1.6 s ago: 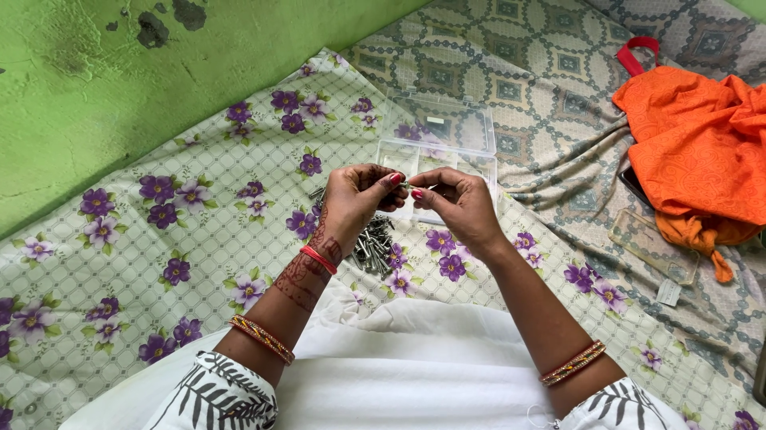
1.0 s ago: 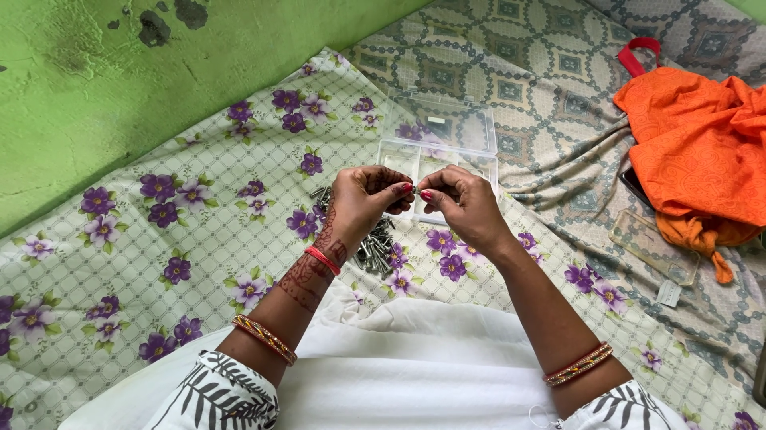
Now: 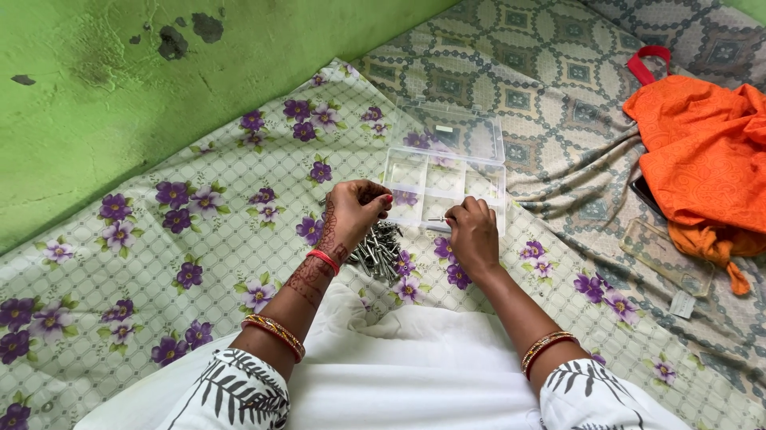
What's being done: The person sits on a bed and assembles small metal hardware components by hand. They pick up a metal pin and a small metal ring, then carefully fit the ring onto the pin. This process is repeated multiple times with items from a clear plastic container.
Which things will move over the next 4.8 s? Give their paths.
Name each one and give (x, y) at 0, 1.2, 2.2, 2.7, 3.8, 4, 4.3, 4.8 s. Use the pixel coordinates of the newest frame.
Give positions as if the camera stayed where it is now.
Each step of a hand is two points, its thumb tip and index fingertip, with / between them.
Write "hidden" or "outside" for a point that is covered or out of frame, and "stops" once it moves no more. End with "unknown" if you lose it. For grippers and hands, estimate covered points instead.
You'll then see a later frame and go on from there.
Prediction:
left hand: (388, 197)/(389, 196) (356, 234)/(375, 207) (348, 230)/(350, 227) (408, 216)/(411, 207) (407, 209)/(403, 201) stops
right hand: (450, 219)/(449, 217) (449, 225)/(434, 218) (418, 253)/(417, 245) (416, 225)/(416, 202) (417, 215)/(416, 204) (417, 214)/(417, 203) stops

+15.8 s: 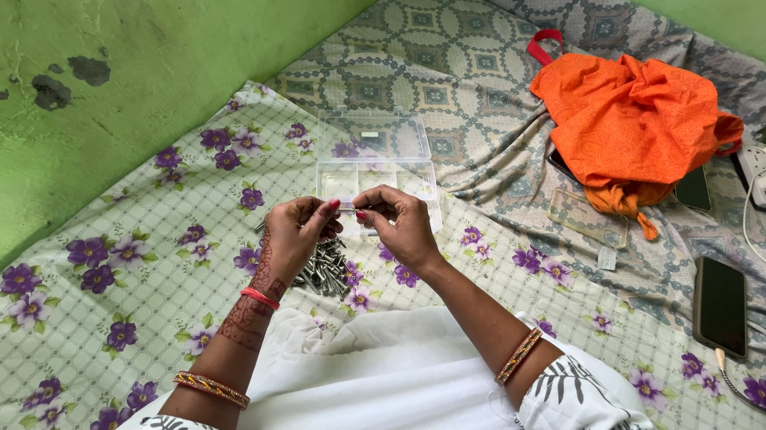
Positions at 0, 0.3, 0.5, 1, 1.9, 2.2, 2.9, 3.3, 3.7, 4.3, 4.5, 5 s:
left hand: (335, 206)/(336, 211) (341, 214)/(338, 208) (331, 203)/(335, 213) (328, 201)/(330, 206) (336, 217)/(335, 202) (334, 209)/(335, 210) (348, 227)/(345, 206) (348, 219)/(342, 193) (344, 212)/(344, 200) (336, 221)/(337, 209) (340, 222)/(339, 212) (344, 226)/(336, 204)

